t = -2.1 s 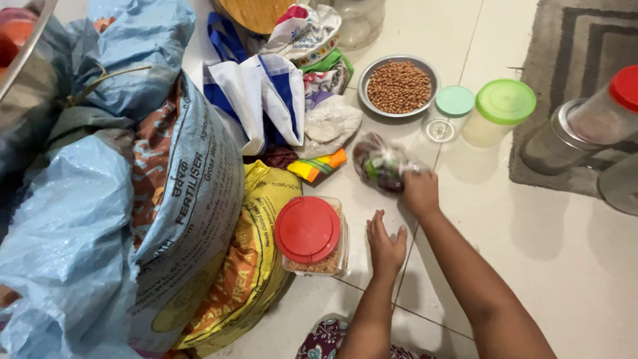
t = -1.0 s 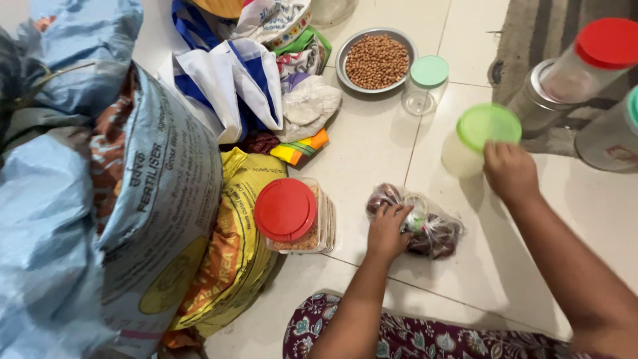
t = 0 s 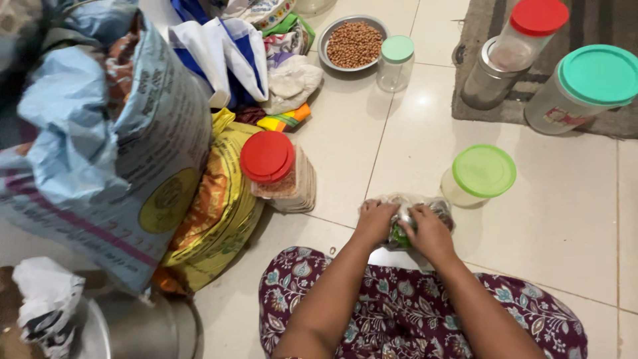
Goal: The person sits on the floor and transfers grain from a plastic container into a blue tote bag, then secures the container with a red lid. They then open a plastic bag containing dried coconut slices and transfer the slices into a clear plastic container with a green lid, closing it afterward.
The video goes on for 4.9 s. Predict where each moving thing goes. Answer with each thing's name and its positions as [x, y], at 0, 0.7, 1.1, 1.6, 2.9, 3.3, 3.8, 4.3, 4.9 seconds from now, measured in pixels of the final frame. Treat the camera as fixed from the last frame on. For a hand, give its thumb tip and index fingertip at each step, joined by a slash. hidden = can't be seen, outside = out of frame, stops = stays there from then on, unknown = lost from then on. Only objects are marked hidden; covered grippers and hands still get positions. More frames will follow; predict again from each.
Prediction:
clear plastic bag of dried coconut: [407, 221] [404, 207] [406, 210] [411, 206] [408, 213] [401, 198] stops
left hand: [392, 219]/[399, 204] [398, 195]/[401, 190] [400, 194]/[402, 189] [399, 198]/[402, 194] [391, 205]/[391, 193] [388, 189]/[386, 179] [377, 185]/[379, 174] [407, 208]/[401, 197] [396, 185]/[398, 182]
right hand: [401, 223]/[409, 211] [412, 203]/[413, 195] [416, 203]/[415, 200] [403, 204]/[412, 201] [414, 212]/[407, 197] [417, 202]/[424, 198] [426, 206]/[432, 203] [406, 217]/[412, 207] [420, 204]/[421, 198]

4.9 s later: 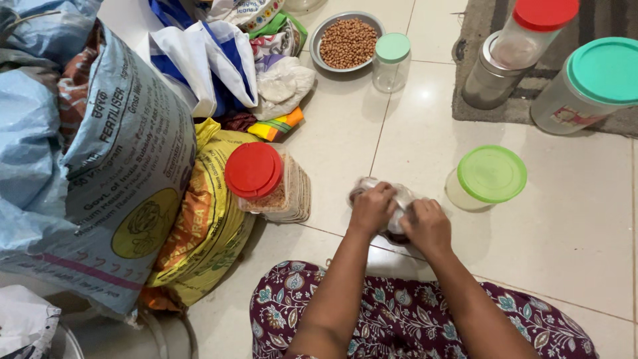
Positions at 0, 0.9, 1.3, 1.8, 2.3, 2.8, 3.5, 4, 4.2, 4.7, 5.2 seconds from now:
clear plastic bag of dried coconut: [394, 211] [398, 207] [397, 214] [397, 217] [394, 214] [403, 208] [402, 206] [423, 242] stops
clear plastic container: [480, 183] [480, 183] [480, 183] [480, 183] [480, 183] [480, 183] [482, 180] [444, 178] [417, 179] [420, 191] [409, 189]
lime green lid: [492, 174] [492, 174] [492, 174] [492, 174] [492, 174] [492, 174] [493, 171] [496, 169] [461, 180] [465, 197] [452, 195]
left hand: [387, 195]/[388, 191] [396, 203]/[405, 191] [385, 190]/[384, 188] [391, 206]/[396, 190] [363, 172]/[369, 174] [371, 174]/[360, 166] [444, 220]/[441, 201] [420, 206]/[389, 154] [392, 193]/[373, 148] [389, 189]/[382, 151] [374, 178]/[377, 151]
right hand: [412, 214]/[413, 209] [405, 218]/[407, 197] [408, 219]/[420, 197] [400, 215]/[411, 209] [415, 218]/[422, 200] [463, 193]/[459, 195] [463, 188]/[492, 173] [492, 200]/[505, 188] [491, 202]/[474, 178] [462, 202]/[474, 161] [474, 204]/[485, 156]

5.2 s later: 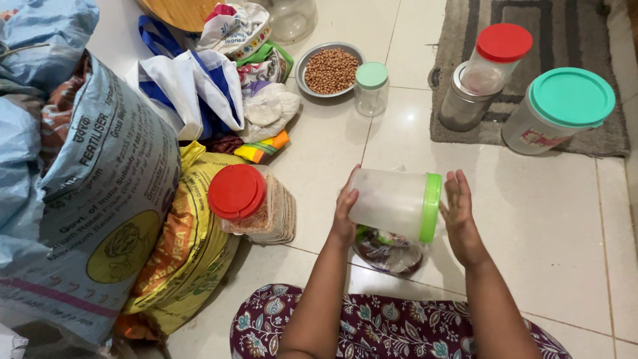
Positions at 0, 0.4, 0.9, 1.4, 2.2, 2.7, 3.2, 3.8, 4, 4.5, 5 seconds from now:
clear plastic bag of dried coconut: [387, 245] [387, 245] [387, 245] [387, 245] [387, 245] [387, 245] [387, 245] [387, 245] [387, 245] [387, 245] [403, 227]
clear plastic container: [391, 202] [394, 205] [393, 207] [385, 206] [389, 207] [387, 208] [392, 206] [497, 199] [489, 207] [458, 205] [457, 207]
lime green lid: [431, 207] [432, 214] [431, 214] [423, 214] [428, 215] [429, 215] [453, 197] [537, 200] [528, 211] [525, 230] [541, 277]
left hand: [357, 192]/[360, 166] [357, 197]/[361, 165] [359, 196]/[360, 167] [348, 192]/[357, 169] [354, 197]/[358, 167] [349, 195]/[359, 167] [342, 191]/[364, 172] [412, 215]/[407, 192] [429, 237]/[430, 215] [431, 241]/[432, 215] [376, 198]/[379, 192]
right hand: [451, 215]/[461, 170] [421, 241]/[443, 178] [441, 222]/[446, 179] [431, 244]/[453, 178] [444, 232]/[460, 174] [418, 253]/[441, 186] [480, 205]/[466, 174] [531, 213]/[556, 186] [524, 214]/[546, 192] [540, 228]/[569, 210] [433, 238]/[437, 211]

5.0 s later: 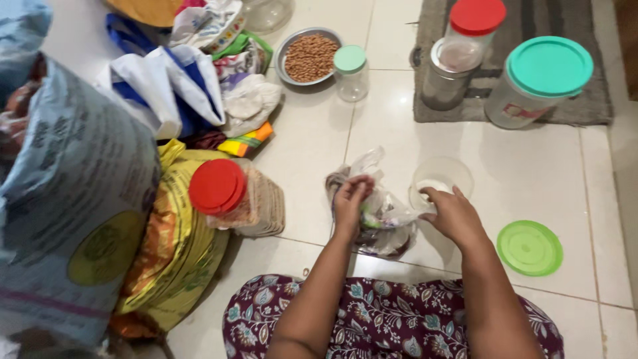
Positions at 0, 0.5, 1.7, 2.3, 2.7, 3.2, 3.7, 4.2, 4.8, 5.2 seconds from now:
clear plastic bag of dried coconut: [373, 209] [369, 212] [349, 200] [365, 194] [365, 201] [358, 201] [361, 204] [366, 208] [359, 206] [369, 215]
clear plastic container: [440, 187] [470, 197] stops
left hand: [363, 184]/[366, 179] [352, 217]/[350, 208] [364, 192]/[363, 187] [352, 192]/[352, 190] [298, 188]/[311, 179] [340, 208]/[317, 221] [338, 200]/[339, 194] [293, 185]/[304, 187] [329, 195]/[325, 201] [315, 189]/[325, 188]
right hand: [420, 220]/[423, 193] [418, 194]/[418, 177] [385, 196]/[378, 189] [405, 192]/[397, 196] [454, 187]/[452, 192] [398, 191]/[398, 175] [403, 184]/[399, 190] [443, 173]/[442, 172] [391, 197]/[391, 193] [414, 186]/[408, 183]

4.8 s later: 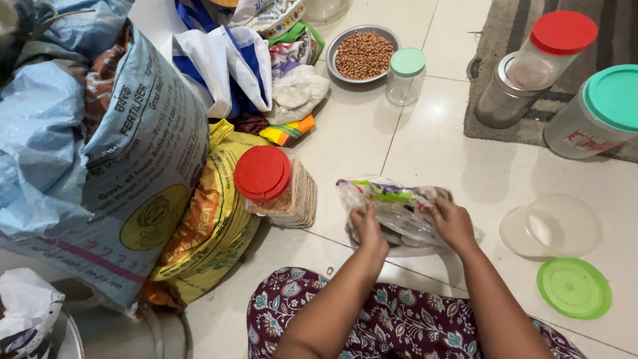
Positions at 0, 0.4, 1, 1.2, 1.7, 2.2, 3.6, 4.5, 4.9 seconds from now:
clear plastic bag of dried coconut: [401, 214] [408, 224] [411, 217] [408, 217] [416, 218] [405, 213] [406, 213] [393, 215] [402, 221]
left hand: [367, 198]/[360, 203] [351, 189]/[360, 190] [369, 198]/[342, 211] [382, 211]/[371, 219] [330, 191]/[335, 194] [381, 219]/[363, 234] [360, 214]/[368, 214] [345, 213]/[344, 217] [327, 190]/[337, 193]
right hand: [431, 209]/[430, 205] [455, 201]/[449, 198] [464, 195]/[471, 187] [443, 203]/[447, 191] [492, 206]/[479, 200] [442, 203]/[446, 183] [448, 187]/[447, 193] [437, 194]/[438, 194] [478, 195]/[474, 193]

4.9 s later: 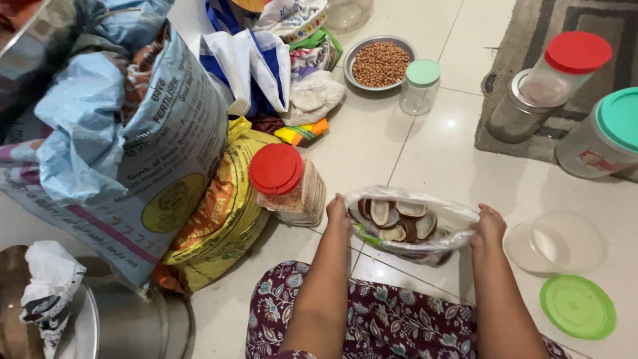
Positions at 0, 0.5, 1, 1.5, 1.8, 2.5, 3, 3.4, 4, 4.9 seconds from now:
clear plastic bag of dried coconut: [407, 224] [403, 222] [397, 213] [402, 209] [401, 207] [398, 192] [379, 192] [381, 198] [385, 195] [388, 195]
clear plastic container: [555, 243] [555, 243] [555, 243] [555, 243] [555, 243] [539, 223] [481, 218] stops
dried coconut half: hidden hidden hidden [422, 210] [420, 216] [400, 206] [400, 206] [400, 206] [403, 194] [488, 180]
left hand: [337, 189]/[346, 193] [377, 228]/[369, 241] [336, 194]/[343, 196] [385, 226]/[367, 202] [366, 210]/[357, 187] [371, 230]/[386, 221] [369, 244]/[378, 224] [410, 262]/[415, 238] [388, 215]/[391, 208] [415, 202]/[427, 188]
right hand: [484, 204]/[480, 201] [432, 216]/[437, 193] [456, 202]/[450, 206] [431, 227]/[439, 203] [429, 238]/[442, 209] [510, 227]/[516, 210] [455, 225]/[459, 206] [416, 240]/[403, 222] [413, 220]/[409, 214] [466, 209]/[476, 200]

